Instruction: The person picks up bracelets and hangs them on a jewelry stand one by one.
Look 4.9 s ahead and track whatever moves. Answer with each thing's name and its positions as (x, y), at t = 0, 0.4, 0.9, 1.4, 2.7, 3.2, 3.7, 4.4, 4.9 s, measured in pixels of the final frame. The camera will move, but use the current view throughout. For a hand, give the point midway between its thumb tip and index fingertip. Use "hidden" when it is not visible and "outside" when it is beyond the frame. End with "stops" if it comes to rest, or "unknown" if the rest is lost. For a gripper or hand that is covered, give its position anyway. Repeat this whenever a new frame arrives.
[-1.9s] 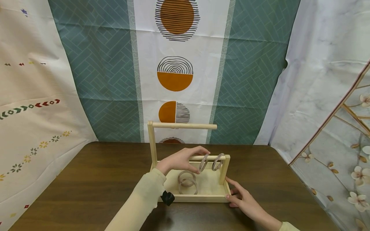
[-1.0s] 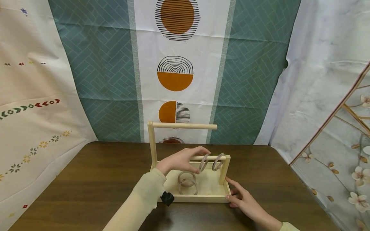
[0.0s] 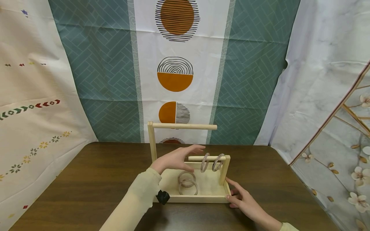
left hand: (198, 160) (193, 158) (190, 158) (188, 163) (186, 183) (189, 190) (189, 192) (188, 190) (189, 188)

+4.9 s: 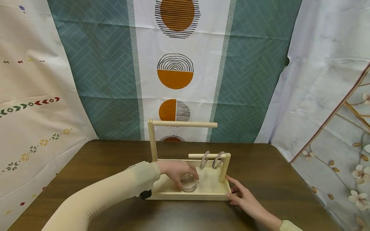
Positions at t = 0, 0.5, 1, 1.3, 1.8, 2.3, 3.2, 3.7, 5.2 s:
pale pink bangle bracelet: (188, 183) (187, 181) (185, 175) (183, 172) (181, 164) (180, 160) (181, 153) (185, 153) (192, 154)
left hand: (189, 186) (187, 182) (185, 178) (184, 174) (182, 167) (180, 161) (181, 155) (184, 154) (192, 156)

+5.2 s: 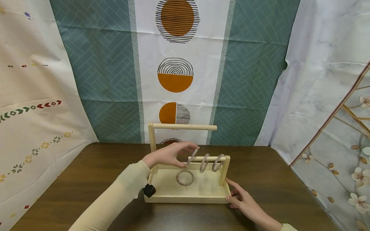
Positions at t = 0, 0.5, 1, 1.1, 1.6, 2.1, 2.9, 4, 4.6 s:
pale pink bangle bracelet: (192, 157) (194, 159) (195, 162) stops
left hand: (191, 158) (193, 160) (194, 162) (195, 163) (196, 163) (195, 164) (196, 164) (195, 163) (190, 162)

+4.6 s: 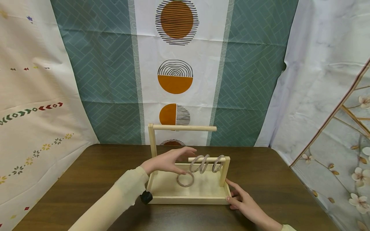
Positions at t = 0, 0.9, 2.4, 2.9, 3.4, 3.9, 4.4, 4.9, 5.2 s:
left hand: (190, 163) (183, 162) (155, 177) (150, 180) (148, 182) stops

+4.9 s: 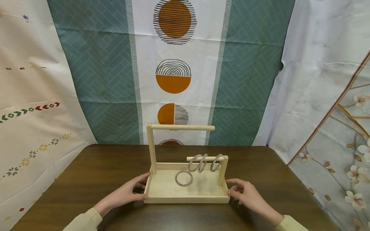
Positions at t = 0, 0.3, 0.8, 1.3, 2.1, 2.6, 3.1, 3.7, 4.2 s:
pale pink bangle bracelet: (184, 178) (184, 178) (184, 178) (184, 178) (176, 177) (170, 177) stops
right hand: (224, 186) (221, 187) (202, 189) (189, 189) (173, 187) (162, 188) (160, 183) (159, 177) (162, 181)

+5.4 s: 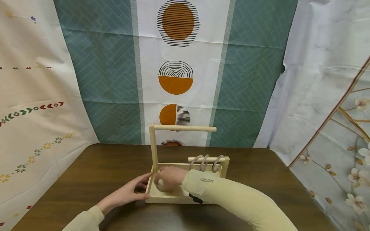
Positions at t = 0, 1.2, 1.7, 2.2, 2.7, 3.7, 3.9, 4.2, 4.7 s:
pale pink bangle bracelet: (164, 183) (165, 183) (165, 184) (162, 184) (159, 181) (164, 162) (167, 159) (175, 150) (198, 128)
right hand: (157, 187) (160, 189) (160, 188) (158, 188) (154, 185) (159, 165) (162, 161) (170, 151) (194, 129)

